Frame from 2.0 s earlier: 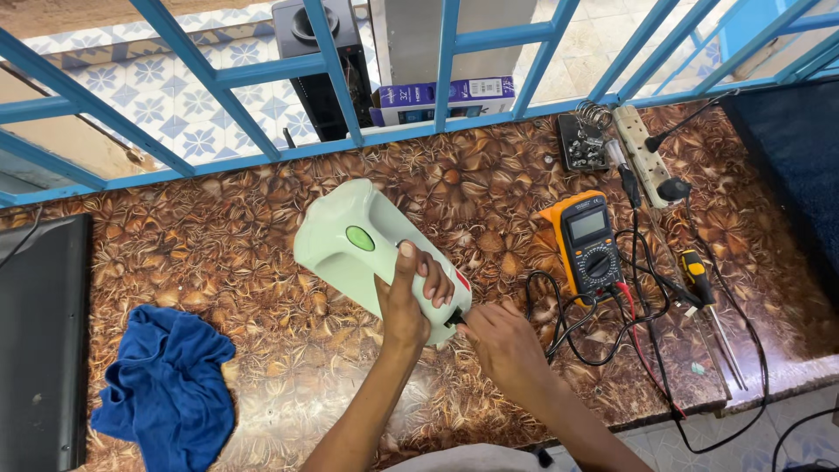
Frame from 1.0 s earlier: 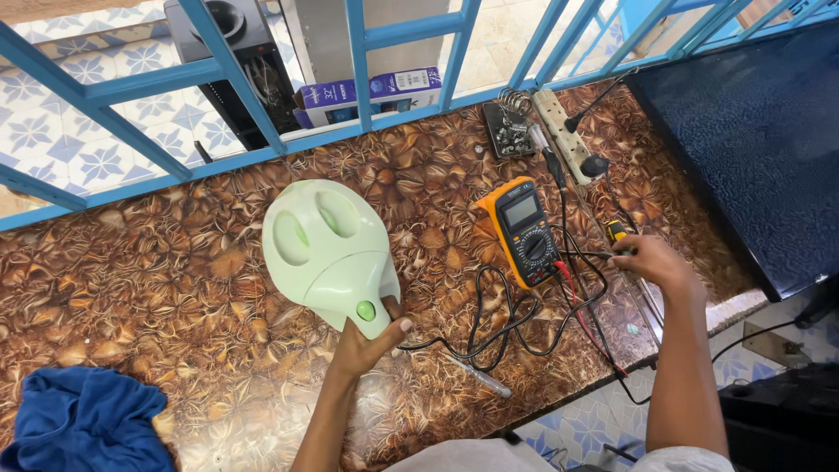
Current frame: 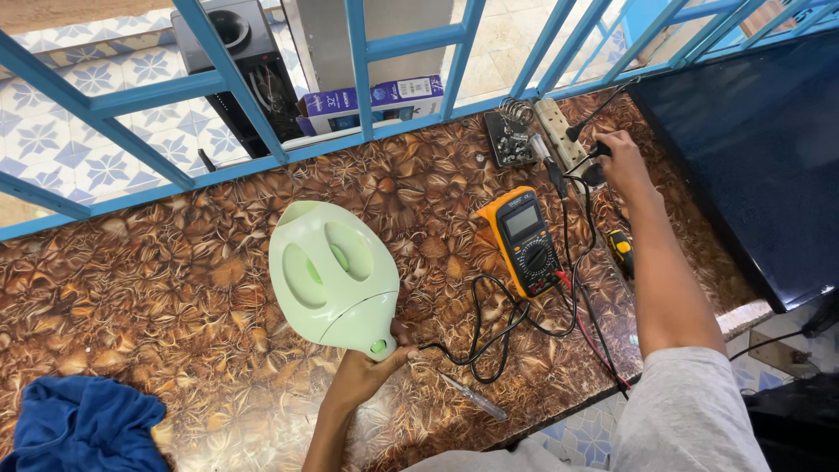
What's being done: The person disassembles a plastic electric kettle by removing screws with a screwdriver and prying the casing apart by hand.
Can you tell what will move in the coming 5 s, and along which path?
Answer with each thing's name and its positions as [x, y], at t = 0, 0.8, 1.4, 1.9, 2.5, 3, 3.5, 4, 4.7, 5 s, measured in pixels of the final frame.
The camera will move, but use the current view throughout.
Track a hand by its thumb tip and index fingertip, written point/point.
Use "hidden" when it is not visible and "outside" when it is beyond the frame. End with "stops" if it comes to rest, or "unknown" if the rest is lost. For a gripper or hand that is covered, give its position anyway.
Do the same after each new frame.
pale green plastic electric kettle: [334, 277] [335, 276] [336, 274] [338, 274] [338, 274] [350, 265] [355, 254] [364, 236] [378, 250] [374, 283]
black kettle power cord: [518, 312] [520, 307] [519, 307] [509, 354] stops
left hand: [414, 349]/[409, 343] [417, 350]/[409, 343] [396, 366]/[383, 336] [331, 374]/[338, 353] [364, 393]/[372, 386] [363, 400]/[371, 394] [365, 393]/[373, 391] [367, 395]/[376, 395] [347, 381]/[337, 356] [348, 369]/[305, 328]
right hand: [601, 159]/[596, 135] [586, 158]/[584, 135] [584, 158]/[583, 139] [625, 169]/[622, 150] [388, 373]/[391, 335] [372, 345]/[377, 303] [390, 301]/[393, 294] [394, 254]/[397, 244] [456, 221]/[426, 271] [451, 232]/[427, 269]

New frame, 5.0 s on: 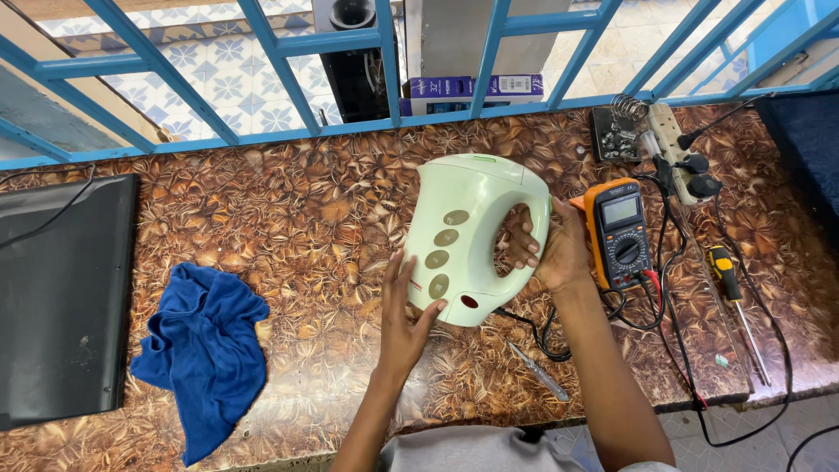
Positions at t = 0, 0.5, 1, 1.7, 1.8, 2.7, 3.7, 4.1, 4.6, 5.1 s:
pale green plastic electric kettle: [472, 236] [468, 239] [467, 235] [467, 239] [464, 239] [464, 245] [461, 203] stops
black kettle power cord: [616, 309] [616, 309] [616, 309] [616, 309] [616, 309] [616, 309] [616, 309] [607, 305] [601, 317] [606, 308]
left hand: [444, 299]/[413, 255] [442, 306]/[410, 262] [440, 302]/[408, 260] [442, 308]/[408, 264] [440, 305]/[407, 263] [436, 312]/[406, 270] [433, 286]/[418, 258] [415, 306]/[419, 291] [420, 307]/[425, 293] [489, 289]/[479, 255]
right hand: [560, 198]/[529, 229] [547, 187]/[520, 229] [546, 191]/[512, 216] [544, 188]/[514, 225] [543, 188]/[512, 223] [556, 208]/[512, 235] [670, 192]/[649, 198] [703, 169]/[719, 160] [684, 174]/[708, 172] [686, 208]/[711, 203]

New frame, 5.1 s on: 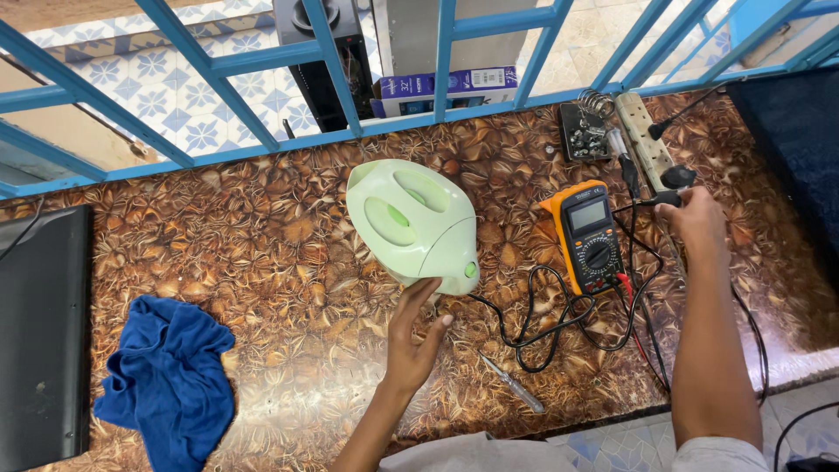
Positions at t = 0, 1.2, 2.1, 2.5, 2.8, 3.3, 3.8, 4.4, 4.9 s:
pale green plastic electric kettle: [412, 224] [354, 237] [327, 287] [400, 342] [429, 403] [426, 392] [391, 367] [378, 372] [382, 371]
black kettle power cord: [581, 315] [555, 310] [568, 318] stops
small clear tester screwdriver: [513, 383] hidden [496, 370] [502, 331] [538, 416] [504, 368] [428, 326] [440, 366] [450, 366]
left hand: [447, 317]/[437, 279] [432, 264]/[425, 282] [290, 261]/[305, 277] [332, 289]/[352, 303] [373, 290]/[400, 297] [350, 299]/[390, 303] [290, 340]/[295, 317] [315, 355]/[345, 307] [326, 354]/[350, 309]
right hand: [658, 207]/[684, 199] [414, 333]/[426, 335] [496, 396]/[511, 375] [506, 345]/[489, 334] [496, 424]/[492, 386] [465, 369]/[462, 342] [392, 322]/[392, 306] [494, 407]/[430, 364] [483, 408]/[423, 356]

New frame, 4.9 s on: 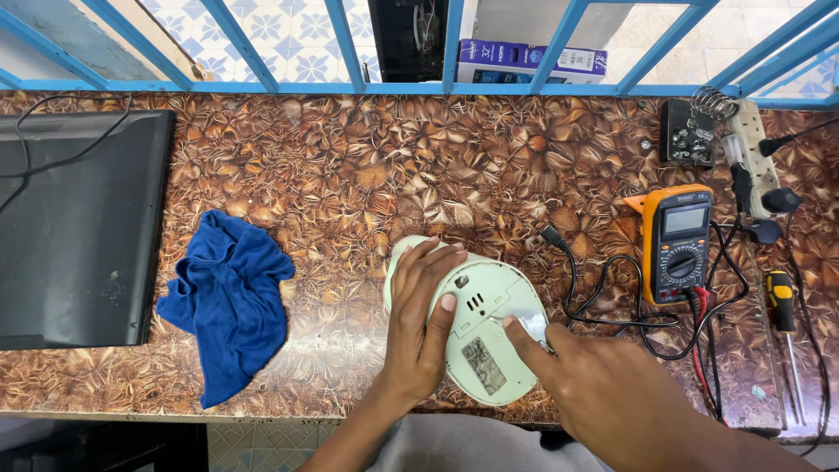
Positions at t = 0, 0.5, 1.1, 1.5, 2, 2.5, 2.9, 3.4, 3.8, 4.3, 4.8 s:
pale green plastic electric kettle: [480, 326] [486, 328] [485, 334] [484, 340] [489, 344] [489, 337] [497, 341] [492, 345] [495, 347] [506, 349] [505, 338]
small clear tester screwdriver: [537, 337] [534, 343] [503, 340] [499, 340] [511, 340] [528, 350] hidden hidden hidden hidden hidden
left hand: [445, 296]/[465, 257] [450, 301]/[472, 262] [468, 331]/[469, 275] [479, 344]/[466, 278] [488, 356]/[481, 290] [470, 322]/[449, 277] [498, 345]/[491, 307] [502, 365]/[502, 341] [501, 367]/[499, 331] [459, 314]/[456, 263] [440, 288]/[442, 258]
right hand: [561, 385]/[510, 322] [555, 375]/[510, 320] [518, 377]/[513, 350] [529, 379]/[509, 349] [550, 379]/[529, 362] [573, 383]/[541, 347] [549, 352]/[523, 325] [529, 357]/[524, 363] [580, 329]/[571, 293] [580, 350]/[568, 326] [596, 337]/[590, 308]

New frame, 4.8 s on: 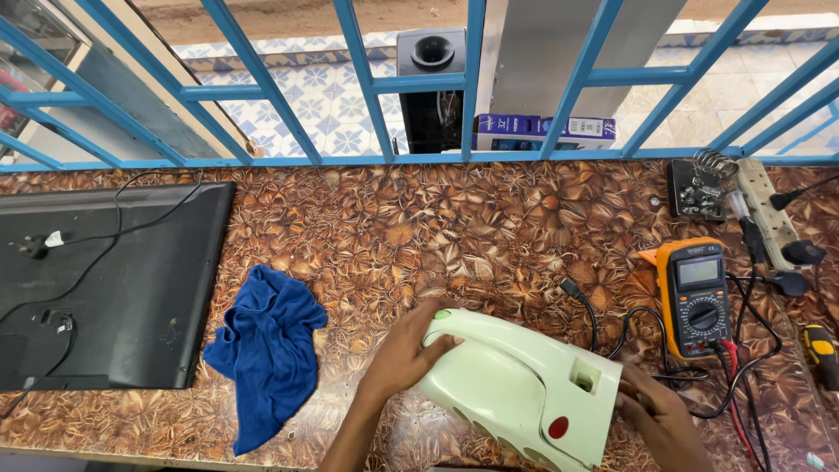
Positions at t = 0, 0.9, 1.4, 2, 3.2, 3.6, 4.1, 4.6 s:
pale green plastic electric kettle: [522, 387] [528, 360] [516, 342] [530, 365] [535, 358] [526, 339] [529, 336] [502, 327]
small clear tester screwdriver: hidden hidden [658, 387] [658, 387] [658, 387] [658, 387] [658, 387] [586, 376]
left hand: [456, 333]/[458, 307] [551, 342]/[545, 296] [504, 330]/[536, 291] [529, 366]/[554, 338] [519, 305]/[553, 290] [491, 278]/[509, 240] [492, 323]/[488, 269] [470, 292]/[477, 264]
right hand: [616, 390]/[609, 360] [539, 314]/[544, 279] [531, 283]/[523, 250] [542, 274]/[541, 251] [562, 437]/[581, 370] [564, 431]/[582, 369] [589, 377]/[586, 360] [589, 376]/[572, 355]

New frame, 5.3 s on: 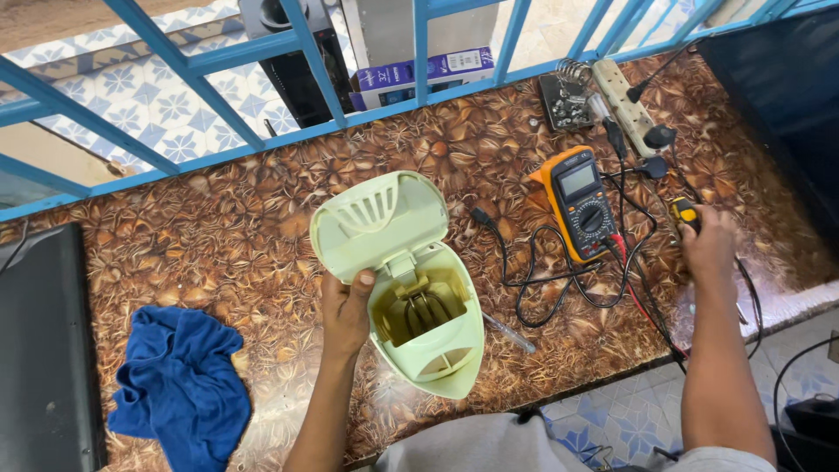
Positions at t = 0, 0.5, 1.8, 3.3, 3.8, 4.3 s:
pale green plastic electric kettle: [410, 295] [406, 295] [410, 298] [408, 299] [408, 297] [389, 289]
yellow and black screwdriver: [691, 223] hidden [493, 179] [467, 194] [536, 255] [577, 290]
left hand: [367, 272]/[369, 245] [390, 271]/[379, 235] [391, 277]/[392, 243] [392, 276]/[391, 242] [399, 274]/[383, 230] [378, 267]/[385, 228]

